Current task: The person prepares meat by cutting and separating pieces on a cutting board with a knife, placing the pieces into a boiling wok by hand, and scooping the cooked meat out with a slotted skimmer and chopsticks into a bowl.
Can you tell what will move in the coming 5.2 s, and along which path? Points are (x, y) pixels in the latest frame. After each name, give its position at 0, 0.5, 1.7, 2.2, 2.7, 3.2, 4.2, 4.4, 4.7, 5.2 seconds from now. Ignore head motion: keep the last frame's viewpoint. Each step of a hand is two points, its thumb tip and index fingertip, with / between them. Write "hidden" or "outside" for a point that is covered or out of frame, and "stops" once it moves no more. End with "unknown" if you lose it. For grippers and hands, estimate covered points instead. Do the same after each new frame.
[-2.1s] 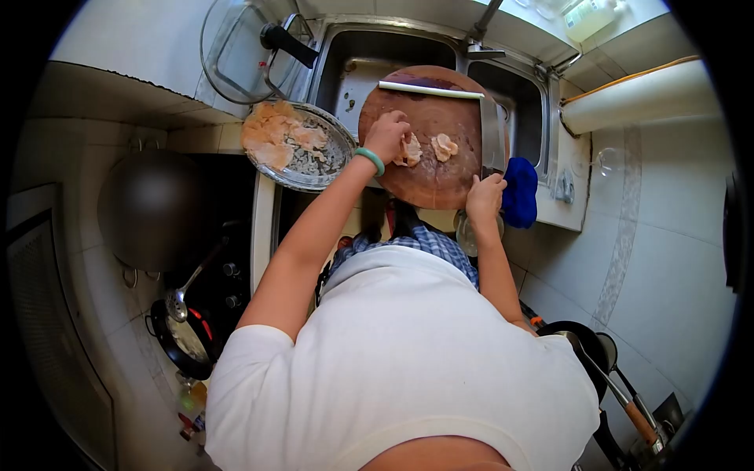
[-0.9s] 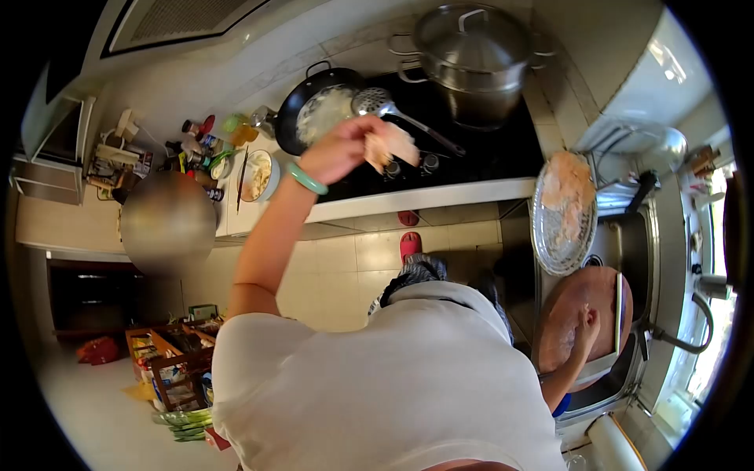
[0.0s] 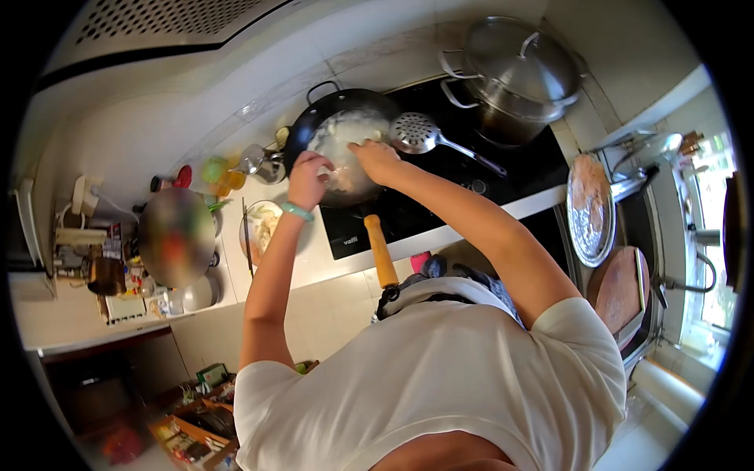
raw meat slice: hidden hidden (582, 184) (580, 176) (576, 175) (582, 188) (573, 181) (543, 204) (359, 233) (321, 214)
small raw meat slice: hidden hidden hidden hidden hidden (586, 188) (592, 171) (552, 166) (375, 153) hidden
left hand: (323, 174)/(329, 165) (557, 205)/(566, 194) (574, 182)/(577, 173) (577, 179)/(576, 169) (572, 165)/(571, 154) (588, 185)/(581, 181) (570, 171)/(570, 167) (539, 204)/(535, 185) (349, 236)/(346, 215) (310, 213)/(310, 199)
right hand: (366, 157)/(352, 143) (574, 229)/(575, 216) (592, 191)/(591, 185) (579, 189)/(583, 184) (583, 186)/(582, 184) (586, 188)/(584, 186) (600, 170)/(597, 166) (553, 158)/(549, 153) (379, 152)/(376, 150) (304, 186)/(291, 180)

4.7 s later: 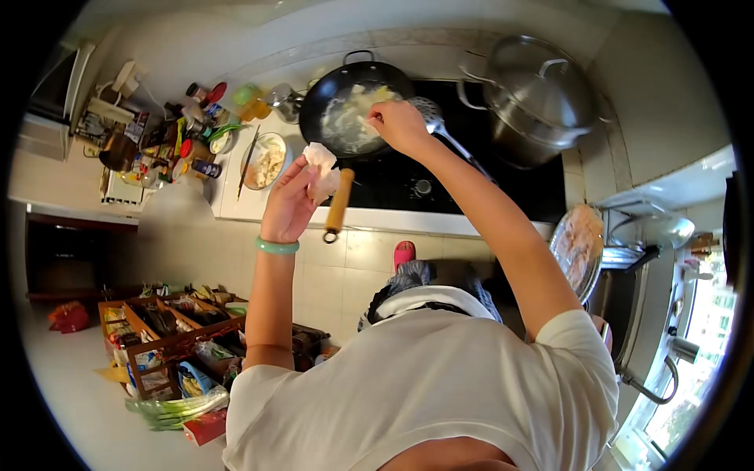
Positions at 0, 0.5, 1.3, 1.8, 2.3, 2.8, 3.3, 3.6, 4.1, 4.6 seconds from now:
raw meat slice: (320, 168) (308, 152) (301, 141) (335, 128) hidden hidden hidden hidden hidden hidden
small raw meat slice: hidden (309, 140) (334, 126) hidden hidden hidden hidden hidden hidden hidden
raw meat slice: hidden hidden hidden hidden hidden (574, 272) (575, 274) (580, 280) (583, 286) (596, 289)
left hand: (310, 166)/(317, 150) (299, 148)/(305, 138) (298, 132)/(298, 121) (330, 126)/(336, 120) (357, 131)/(360, 120) (493, 224)/(498, 214) (513, 240)/(519, 230) (539, 257)/(544, 250) (581, 287)/(593, 275) (597, 297)/(595, 293)
right hand: (375, 118)/(374, 116) (302, 122)/(295, 115) (340, 119)/(336, 113) (373, 110)/(372, 102) (558, 271)/(561, 265) (583, 266)/(588, 256) (585, 263)/(586, 259) (589, 274)/(591, 272) (593, 281)/(597, 277) (595, 297)/(603, 286)

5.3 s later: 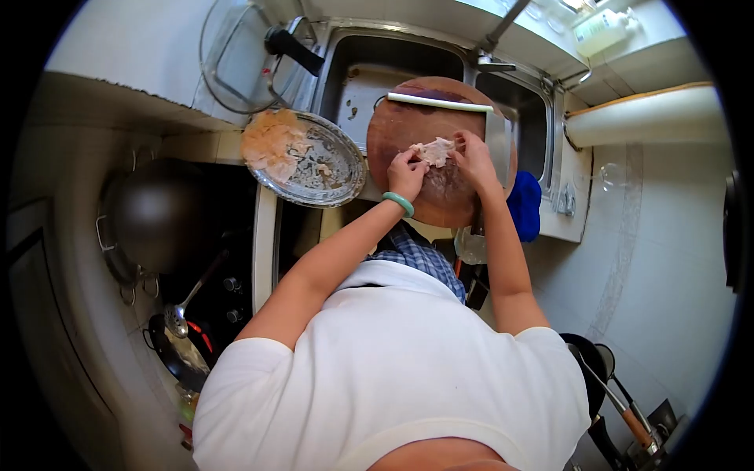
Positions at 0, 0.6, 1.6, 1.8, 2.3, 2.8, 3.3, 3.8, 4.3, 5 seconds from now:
steel cleaver: (498, 147) (498, 155) (437, 145) (430, 128) (467, 202) (491, 158) (486, 149) stops
raw meat slice: (434, 152) (443, 149) hidden hidden (430, 152) (393, 150) (205, 243) (160, 378) (190, 374) hidden
small raw meat slice: hidden hidden (444, 146) (444, 146) (444, 146) (444, 146) (439, 148) (427, 136) (176, 356) hidden
left hand: (425, 159)/(423, 148) (437, 159)/(439, 151) (435, 158)/(435, 153) (434, 157)/(435, 154) (426, 156)/(425, 154) (368, 132)/(379, 127) (194, 246)/(181, 230) (155, 376)/(149, 374) (189, 377)/(184, 373) (195, 411)/(187, 410)
right hand: (451, 148)/(457, 134) (489, 189)/(492, 195) (452, 184)/(460, 195) (445, 164)/(453, 176) (483, 242)/(490, 259) (477, 194)/(493, 198) (441, 150)/(441, 127) (415, 136)/(422, 130) (173, 356)/(170, 350) (181, 329)/(176, 324)

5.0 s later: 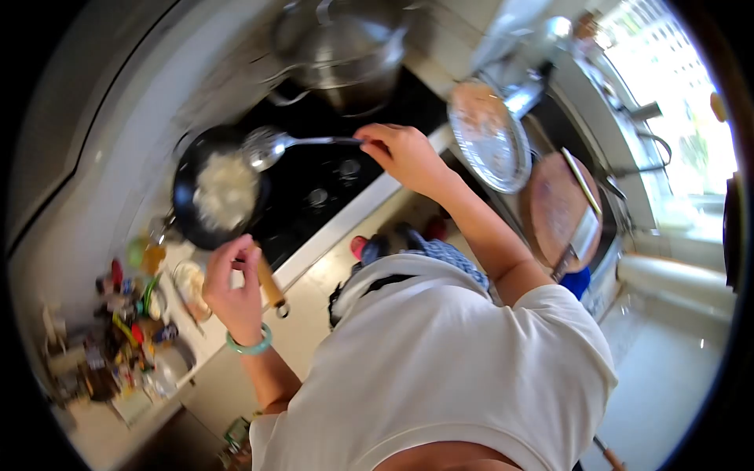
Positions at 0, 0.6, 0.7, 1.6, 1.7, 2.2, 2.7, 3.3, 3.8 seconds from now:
tiny meat scrap: hidden (502, 155) (500, 155) (476, 144) (437, 153) hidden hidden hidden hidden
raw meat slice: hidden hidden hidden hidden hidden (492, 107) (494, 107) (503, 119) (550, 153)
left hand: (254, 247)/(246, 236) (487, 165)/(487, 160) (484, 171)/(484, 164) (471, 143)/(468, 138) (434, 143)/(433, 139) (215, 199)/(215, 186) (450, 120)/(451, 114) (506, 125)/(502, 110) (548, 158)/(546, 152)
right hand: (367, 145)/(363, 135) (502, 154)/(506, 152) (500, 154)/(504, 153) (485, 146)/(482, 138) (483, 133)/(483, 124) (496, 108)/(494, 103) (495, 110)/(496, 107) (510, 111)/(506, 109) (559, 152)/(555, 150)

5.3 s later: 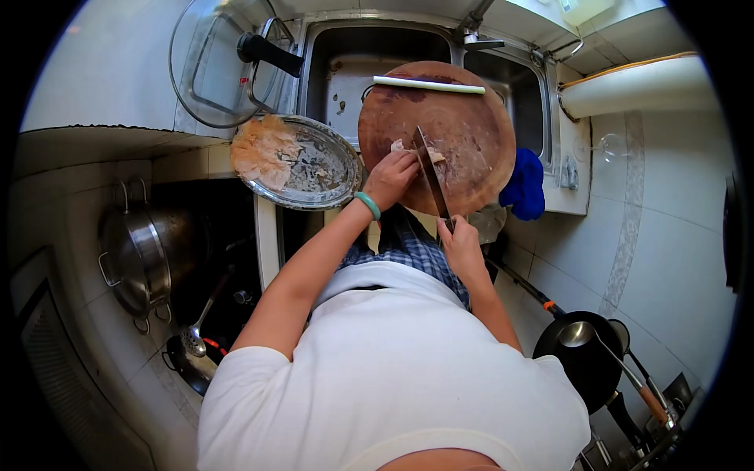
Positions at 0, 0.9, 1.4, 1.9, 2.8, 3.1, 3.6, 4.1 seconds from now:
steel cleaver: (430, 173) (407, 118) (462, 169) (461, 136) (441, 138) stops
raw meat slice: (410, 152) (406, 148) (413, 163) (406, 161) (372, 167) (303, 205) (225, 417) (214, 391)
small raw meat slice: (436, 155) (436, 155) (436, 155) (436, 155) (394, 168) (335, 194) (229, 379) hidden
left hand: (413, 171)/(417, 161) (414, 168)/(416, 161) (402, 156)/(400, 141) (401, 158)/(397, 155) (382, 170)/(368, 153) (316, 207)/(301, 189) (229, 413)/(216, 409) (215, 395)/(211, 392)
right hand: (440, 217)/(448, 226) (418, 158)/(428, 163) (473, 215)/(484, 226) (478, 173)/(494, 169) (400, 176)/(386, 163) (333, 208)/(326, 196) (229, 397)/(226, 393) (208, 373)/(208, 369)

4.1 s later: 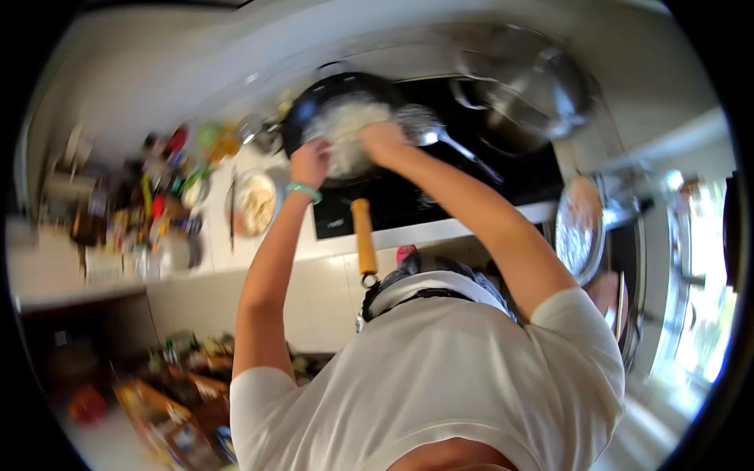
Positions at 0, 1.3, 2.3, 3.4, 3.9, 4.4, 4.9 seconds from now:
raw meat slice: hidden (578, 187) (599, 231) (345, 122) hidden hidden hidden
left hand: (323, 149)/(325, 142) (579, 183)/(581, 179) (605, 226)/(605, 218) (338, 115)/(343, 100) (508, 124)/(514, 112) (581, 210)/(582, 194) (564, 210)/(565, 202)
right hand: (366, 142)/(367, 140) (572, 262)/(576, 258) (603, 236)/(597, 231) (569, 196)/(573, 196) (570, 193)/(571, 193) (583, 204)/(581, 207) (586, 203)/(585, 202)

